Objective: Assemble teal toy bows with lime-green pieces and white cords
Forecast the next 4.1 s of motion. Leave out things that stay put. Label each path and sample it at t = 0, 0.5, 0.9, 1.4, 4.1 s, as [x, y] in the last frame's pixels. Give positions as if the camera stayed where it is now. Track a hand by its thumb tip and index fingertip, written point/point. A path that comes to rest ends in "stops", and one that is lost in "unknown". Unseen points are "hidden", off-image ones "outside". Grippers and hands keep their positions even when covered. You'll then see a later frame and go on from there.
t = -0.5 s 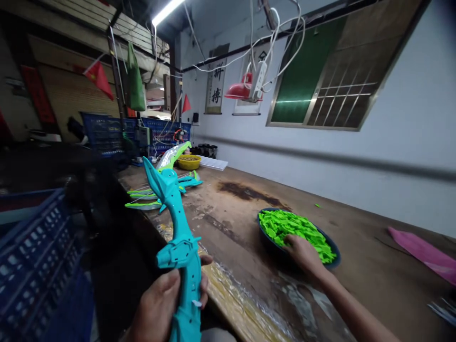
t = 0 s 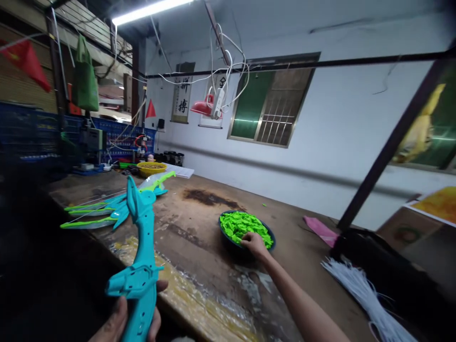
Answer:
teal toy bow with lime-green tips: [140, 279] [157, 282] [160, 279] [171, 276] [148, 277]
small lime-green plastic cap: hidden hidden hidden [183, 278] [154, 276]
left hand: [132, 283]/[167, 283] [155, 274]/[183, 292] [151, 275]/[180, 288] [164, 282]/[174, 284] [123, 291]/[160, 269]
right hand: [238, 238]/[242, 241] [239, 240]/[240, 237] [238, 236]/[240, 234] [184, 280]/[185, 276] [230, 237]/[232, 238]

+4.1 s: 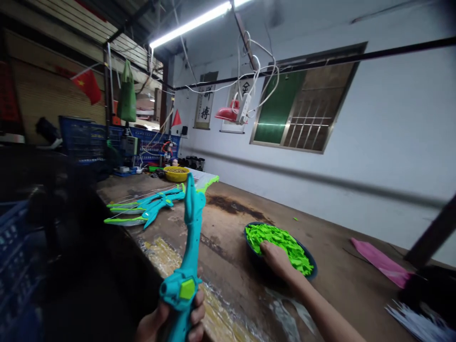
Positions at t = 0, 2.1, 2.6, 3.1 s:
teal toy bow with lime-green tips: [182, 288] hidden [212, 332] [221, 317]
small lime-green plastic cap: hidden hidden [215, 334] [221, 313]
right hand: [259, 252]/[261, 254] outside/[246, 276] outside outside

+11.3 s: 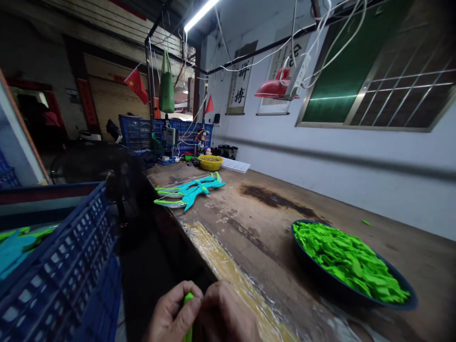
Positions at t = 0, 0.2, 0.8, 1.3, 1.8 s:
teal toy bow with lime-green tips: hidden [189, 320] [194, 329] [192, 334] [194, 338]

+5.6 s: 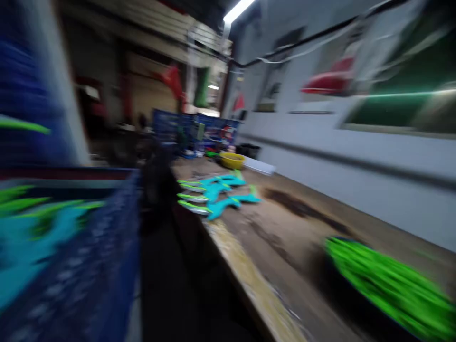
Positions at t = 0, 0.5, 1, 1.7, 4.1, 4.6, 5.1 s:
teal toy bow with lime-green tips: hidden hidden [249, 252] [251, 271] hidden [246, 287] [256, 306]
small lime-green plastic cap: hidden hidden hidden hidden hidden [413, 279] [299, 324]

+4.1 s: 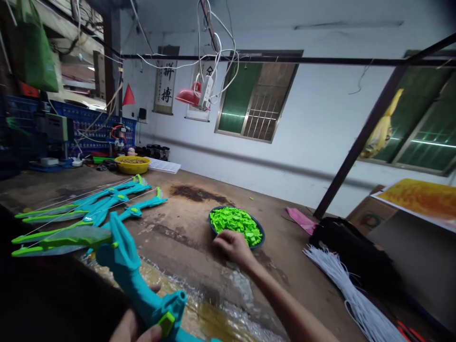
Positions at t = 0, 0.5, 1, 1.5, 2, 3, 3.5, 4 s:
teal toy bow with lime-green tips: hidden [122, 321] [132, 333] [127, 334] [120, 340] outside outside outside
small lime-green plastic cap: hidden [242, 218] [157, 321] [121, 330] [116, 341] outside outside outside
right hand: [214, 242]/[215, 247] [238, 219]/[236, 220] [157, 312]/[153, 321] [124, 338]/outside outside outside outside/[140, 271] outside/[138, 331]

